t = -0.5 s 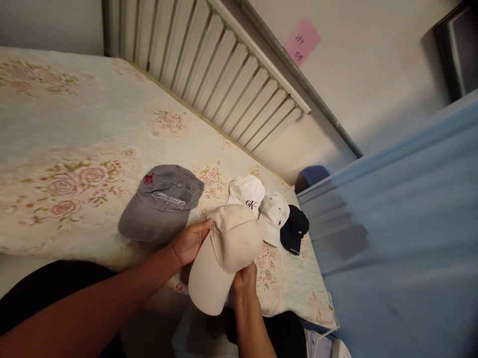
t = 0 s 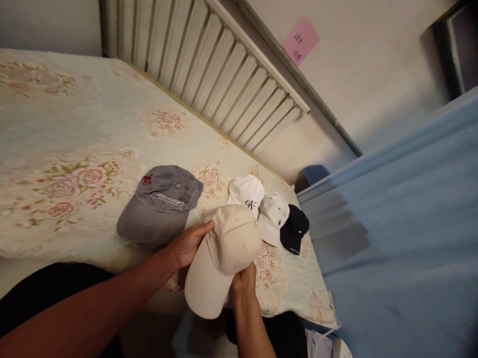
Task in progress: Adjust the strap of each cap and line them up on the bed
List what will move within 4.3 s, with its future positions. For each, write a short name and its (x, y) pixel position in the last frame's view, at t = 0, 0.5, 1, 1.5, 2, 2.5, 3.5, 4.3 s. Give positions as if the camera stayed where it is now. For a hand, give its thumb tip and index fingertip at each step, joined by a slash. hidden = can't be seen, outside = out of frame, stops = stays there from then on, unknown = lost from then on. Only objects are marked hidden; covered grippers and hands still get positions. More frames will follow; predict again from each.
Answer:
left hand: (217, 225)/(230, 225) (217, 222)/(227, 218) (215, 220)/(227, 217) (214, 217)/(223, 217) (211, 216)/(220, 213) (213, 218)/(222, 215) (210, 211)/(226, 219) (222, 260)/(230, 245)
right hand: (241, 245)/(237, 238) (241, 247)/(238, 241) (241, 248)/(238, 242) (242, 248)/(237, 243) (242, 249)/(236, 245) (246, 249)/(237, 242) (247, 250)/(237, 244) (254, 255)/(251, 251)

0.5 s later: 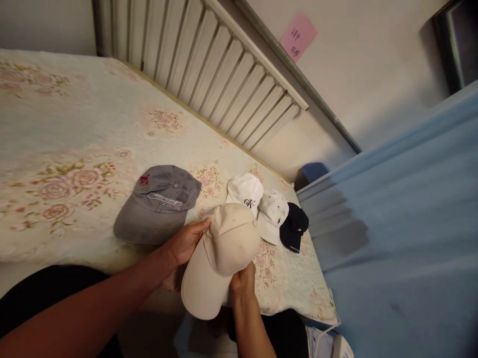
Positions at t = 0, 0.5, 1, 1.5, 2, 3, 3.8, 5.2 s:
left hand: (215, 222)/(225, 217) (213, 220)/(225, 217) (212, 217)/(221, 216) (209, 216)/(218, 212) (211, 218)/(220, 214) (208, 211)/(225, 218) (220, 259)/(229, 244) (209, 251)/(211, 233)
right hand: (240, 247)/(237, 240) (240, 247)/(237, 241) (241, 247)/(236, 242) (241, 248)/(235, 244) (244, 248)/(236, 241) (246, 249)/(236, 243) (254, 254)/(251, 250) (258, 275)/(252, 266)

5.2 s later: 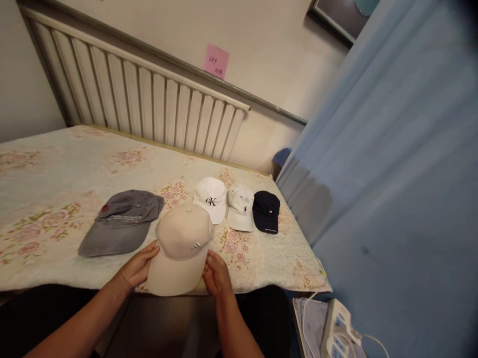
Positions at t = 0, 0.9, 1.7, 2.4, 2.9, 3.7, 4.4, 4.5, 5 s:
beige baseball cap: (181, 248) (181, 245) (182, 245) (185, 245) (230, 240) (267, 231) (269, 242) (270, 243) (274, 229)
right hand: (208, 257)/(206, 253) (204, 259)/(201, 251) (202, 260)/(200, 251) (204, 259)/(203, 248) (248, 256)/(248, 245) (278, 248)/(280, 242) (282, 260)/(284, 252) (283, 260)/(285, 252) (288, 244)/(289, 237)

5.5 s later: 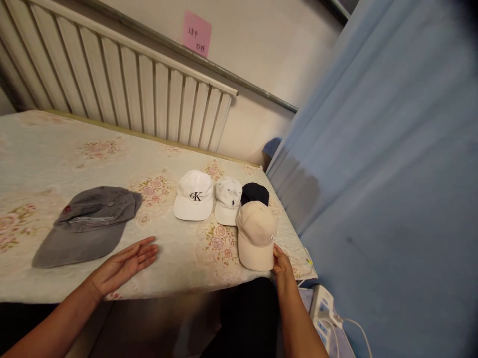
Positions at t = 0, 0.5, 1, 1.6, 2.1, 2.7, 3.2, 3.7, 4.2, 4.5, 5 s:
beige baseball cap: (255, 234) (259, 235) (256, 222) (255, 237) stops
gray baseball cap with red emblem: (88, 224) (88, 224) (88, 224) (88, 224) (88, 224) (88, 224) (88, 224) (88, 224) (87, 226) (92, 226) (121, 240)
left hand: (142, 249)/(154, 237) (141, 248)/(154, 237) (140, 248)/(153, 238) (141, 247)/(153, 238) (141, 250)/(153, 239) (141, 250)/(153, 238) (139, 251)/(150, 242) (105, 271)/(111, 265) (77, 251)/(79, 240) (83, 250)/(81, 235) (104, 262)/(114, 242)
right hand: (270, 250)/(271, 242) (274, 248)/(276, 240) (268, 237)/(270, 229) (269, 251)/(269, 244) unknown

